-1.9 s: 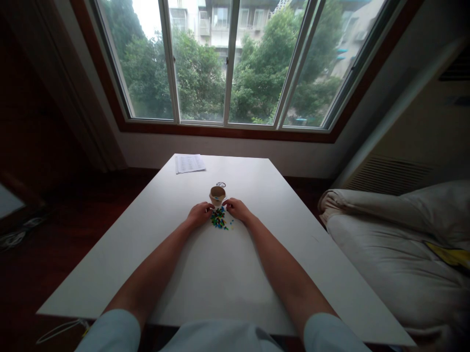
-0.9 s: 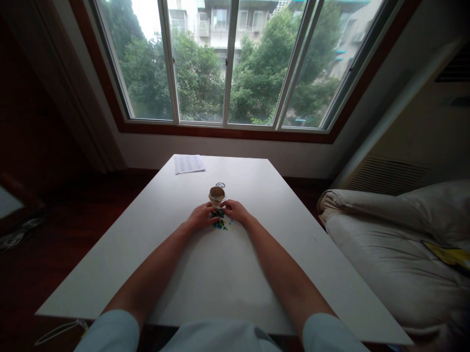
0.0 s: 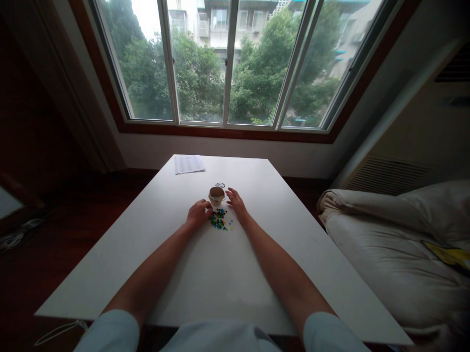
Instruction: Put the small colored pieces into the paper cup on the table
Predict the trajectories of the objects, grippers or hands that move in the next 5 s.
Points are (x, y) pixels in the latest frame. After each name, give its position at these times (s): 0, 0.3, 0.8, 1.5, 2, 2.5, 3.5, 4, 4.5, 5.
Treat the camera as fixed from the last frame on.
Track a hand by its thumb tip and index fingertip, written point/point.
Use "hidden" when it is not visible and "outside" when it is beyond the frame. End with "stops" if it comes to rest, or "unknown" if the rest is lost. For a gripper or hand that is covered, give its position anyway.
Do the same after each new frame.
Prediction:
left hand: (211, 209)/(212, 209) (208, 206)/(208, 198) (212, 208)/(208, 192) (212, 207)/(210, 200) (214, 213)/(216, 210) (213, 212)/(216, 209) (210, 218)/(217, 216) (211, 217)/(217, 216) stops
right hand: (230, 194)/(228, 189) (231, 194)/(227, 190) (227, 195)/(224, 192) (229, 206)/(226, 207) (228, 209)/(224, 210) (226, 212)/(222, 210) (227, 208)/(224, 209) (235, 199)/(232, 200) stops

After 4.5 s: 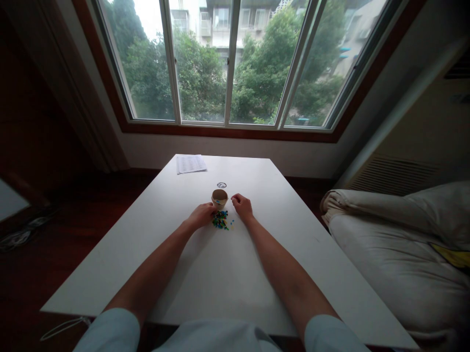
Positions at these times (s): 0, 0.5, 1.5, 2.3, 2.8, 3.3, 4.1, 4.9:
left hand: (212, 215)/(217, 216) (214, 214)/(218, 215) (214, 196)/(220, 195) (209, 195)/(213, 195) (209, 214)/(212, 212) (211, 218)/(215, 214) stops
right hand: (235, 199)/(232, 200) (234, 199)/(232, 201) (233, 200)/(230, 201) (229, 211)/(227, 212) (231, 215)/(227, 213) (231, 212)/(229, 212) stops

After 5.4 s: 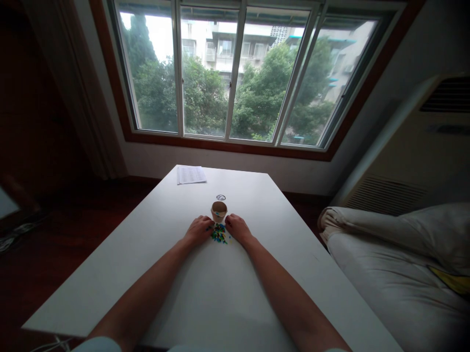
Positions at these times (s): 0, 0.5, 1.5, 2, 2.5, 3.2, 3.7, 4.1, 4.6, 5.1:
left hand: (212, 229)/(216, 225) (213, 230)/(216, 225) (213, 230)/(217, 225) (214, 230)/(218, 225) (212, 232)/(219, 226) (219, 233)/(220, 226) (229, 243)/(222, 225) (225, 235)/(220, 226) (218, 229)/(216, 223) (215, 227)/(215, 223)
right hand: (229, 223)/(227, 224) (229, 224)/(227, 225) (231, 209)/(227, 210) (225, 203)/(222, 201) (233, 233)/(230, 230) (230, 231)/(227, 232) (231, 225)/(229, 226) (232, 225)/(230, 226) (234, 226)/(231, 223) (231, 226)/(229, 228)

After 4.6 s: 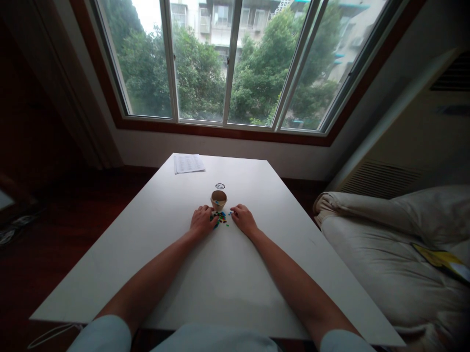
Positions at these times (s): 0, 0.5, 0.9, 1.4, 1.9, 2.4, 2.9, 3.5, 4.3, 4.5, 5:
left hand: (218, 217)/(216, 212) (214, 216)/(215, 211) (214, 216)/(215, 211) (214, 216)/(215, 211) (214, 215)/(216, 210) (213, 213)/(215, 206) (210, 210)/(211, 200) (214, 213)/(212, 196) stops
right hand: (233, 213)/(230, 211) (230, 214)/(229, 215) (229, 214)/(227, 216) (227, 198)/(224, 198) (224, 197)/(219, 196) (219, 208)/(218, 205) (221, 208)/(219, 204) (222, 207)/(218, 205) (220, 207)/(216, 200) stops

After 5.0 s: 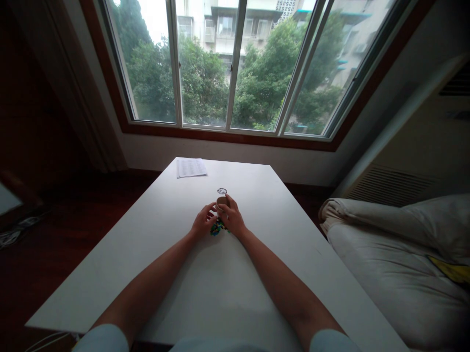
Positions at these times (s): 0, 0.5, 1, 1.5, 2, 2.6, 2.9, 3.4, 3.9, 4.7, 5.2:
left hand: (215, 217)/(217, 203) (214, 215)/(214, 203) (213, 217)/(214, 204) (217, 224)/(220, 217) (216, 233)/(220, 218) (218, 226)/(219, 218) (216, 223)/(214, 215) (219, 227)/(220, 220) (218, 227)/(220, 224) (216, 224)/(221, 224) (214, 220)/(215, 216)
right hand: (220, 212)/(218, 206) (227, 209)/(227, 198) (227, 209)/(229, 199) (230, 207)/(231, 202) (234, 206)/(233, 210) (229, 216)/(228, 216) (228, 217)/(227, 217) (227, 227)/(225, 218) (228, 223)/(226, 220) (229, 218)/(227, 219) (229, 218)/(227, 219)

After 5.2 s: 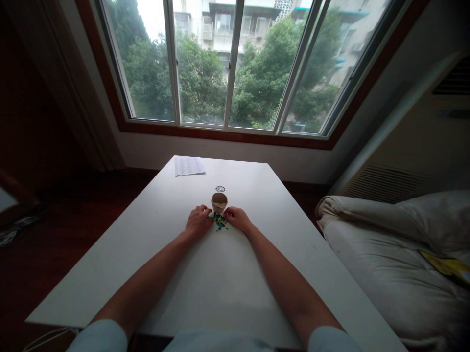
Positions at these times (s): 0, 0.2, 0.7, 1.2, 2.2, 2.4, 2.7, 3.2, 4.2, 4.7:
left hand: (213, 218)/(213, 214) (214, 218)/(213, 217) (204, 218)/(210, 218) (207, 227)/(212, 221) (205, 221)/(209, 220) stops
right hand: (227, 216)/(225, 217) (226, 216)/(225, 217) (227, 215)/(226, 216) (227, 215)/(226, 216) (227, 215)/(226, 216) (227, 215)/(226, 216) (227, 214)/(226, 216) (230, 210)/(229, 202) (228, 212)/(225, 208) (228, 212)/(226, 209)

